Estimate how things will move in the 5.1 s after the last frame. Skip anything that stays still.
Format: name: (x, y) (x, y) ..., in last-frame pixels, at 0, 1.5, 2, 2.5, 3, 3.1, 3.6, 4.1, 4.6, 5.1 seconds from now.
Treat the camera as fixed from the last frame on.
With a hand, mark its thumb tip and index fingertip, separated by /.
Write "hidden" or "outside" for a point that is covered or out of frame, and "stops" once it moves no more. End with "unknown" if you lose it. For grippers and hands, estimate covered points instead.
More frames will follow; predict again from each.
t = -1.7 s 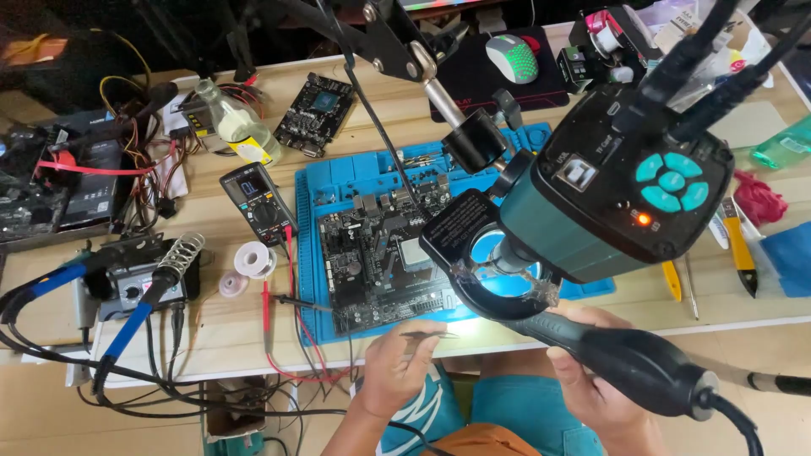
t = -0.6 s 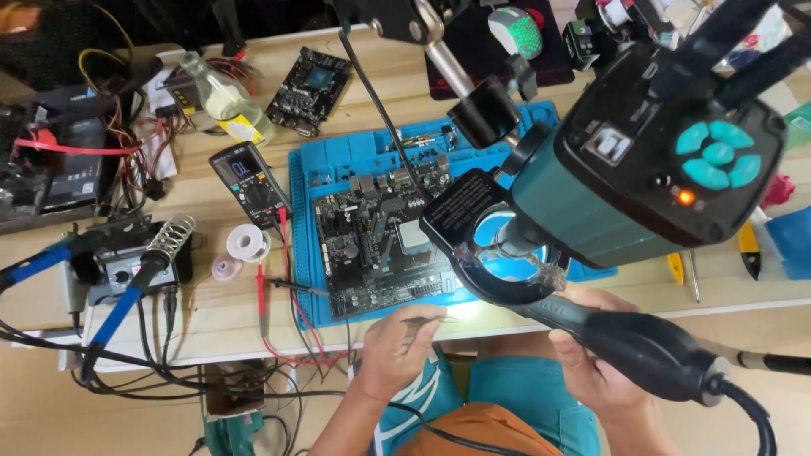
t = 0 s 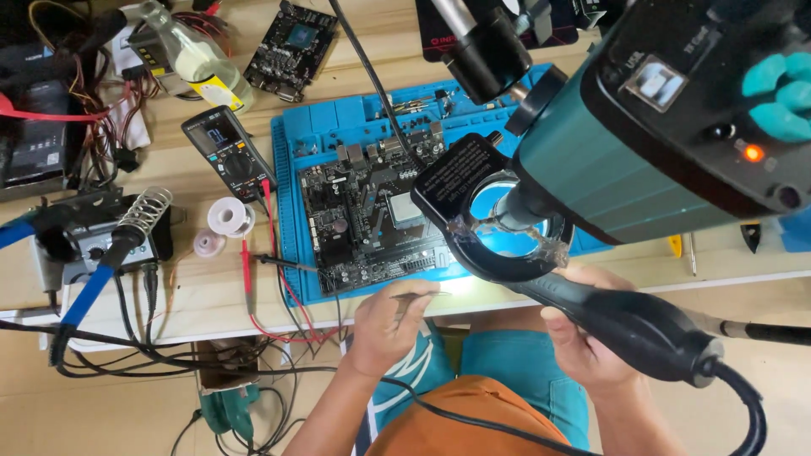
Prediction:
black hot air gun: (623, 323) (602, 317) stops
right hand: (550, 316)/(552, 294) (540, 314)/(547, 281) (545, 314)/(547, 277) (548, 312)/(546, 274) (550, 310)/(548, 269) (545, 315)/(547, 275) (547, 314)/(547, 276) (551, 314)/(550, 275) stops

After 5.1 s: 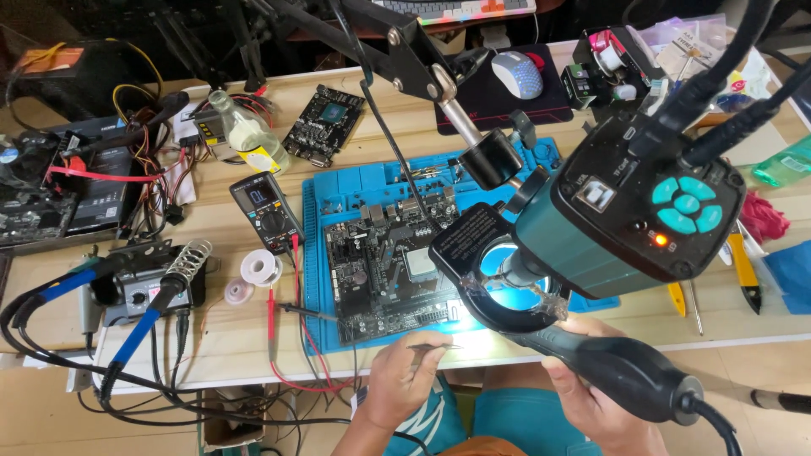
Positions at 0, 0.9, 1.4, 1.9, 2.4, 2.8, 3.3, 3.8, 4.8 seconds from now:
black hot air gun: (607, 365) (611, 368) (607, 369) (622, 378) (610, 372) (610, 373) (612, 370) stops
right hand: (553, 365)/(558, 329) (556, 365)/(564, 331) (550, 365)/(558, 336) (559, 369)/(570, 333) (547, 370)/(554, 337) (549, 368)/(562, 331) (549, 368)/(555, 339) (551, 366)/(558, 333) (551, 366)/(567, 369)

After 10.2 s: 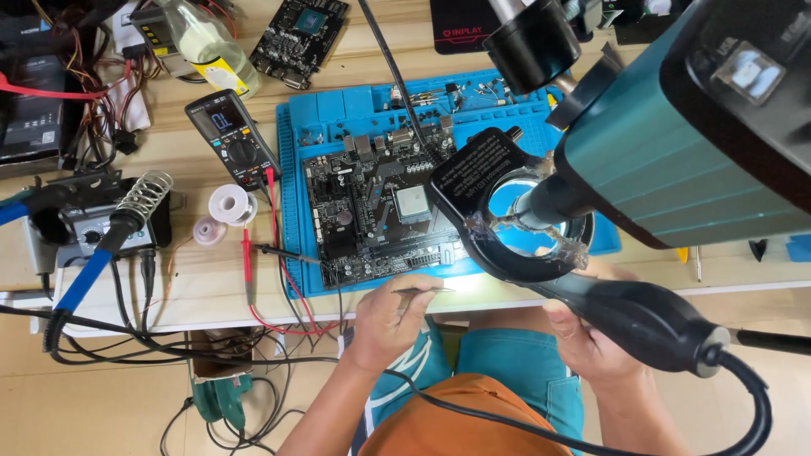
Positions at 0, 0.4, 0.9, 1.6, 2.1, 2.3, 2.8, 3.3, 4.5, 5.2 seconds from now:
right hand: (550, 313)/(560, 288) (550, 313)/(565, 281) (557, 310)/(567, 271) (559, 309)/(562, 282) (559, 310)/(568, 287) (556, 309)/(569, 298) (557, 310)/(570, 308) (557, 310)/(572, 301) (552, 312)/(563, 300) (558, 313)/(569, 304)

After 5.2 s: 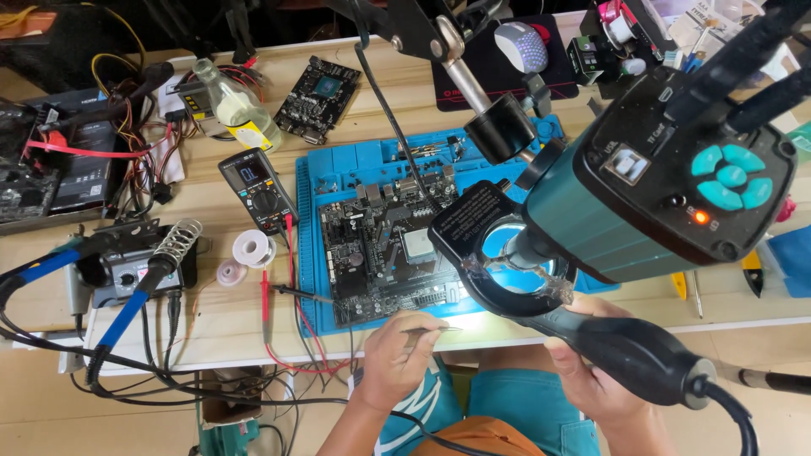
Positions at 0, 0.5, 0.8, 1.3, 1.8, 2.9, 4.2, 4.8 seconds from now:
right hand: (554, 346)/(566, 338) (553, 347)/(561, 326) (551, 345)/(563, 328) (554, 347)/(571, 349) (556, 345)/(575, 347) (544, 349)/(556, 333) (551, 349)/(563, 315) (551, 349)/(564, 316)

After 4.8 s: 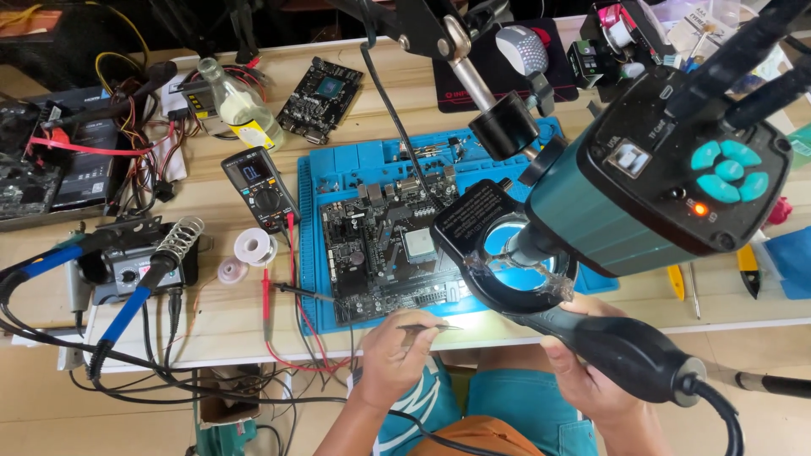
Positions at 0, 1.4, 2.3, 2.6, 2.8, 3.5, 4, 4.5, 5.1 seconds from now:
metal tweezers: (424, 327) (424, 327) (424, 328) (424, 326) (424, 327) (423, 327) (420, 326) (398, 318) (408, 277)
left hand: (431, 329)/(435, 323) (432, 329)/(434, 321) (431, 329)/(435, 323) (432, 329)/(435, 322) (431, 329)/(435, 322) (431, 329)/(434, 321) (427, 327)/(433, 321) (412, 316)/(420, 312) (418, 277)/(420, 270)
right hand: (550, 347)/(563, 315) (548, 347)/(561, 321) (549, 342)/(559, 327) (548, 343)/(559, 326) (550, 343)/(559, 320) (551, 341)/(560, 325) stops

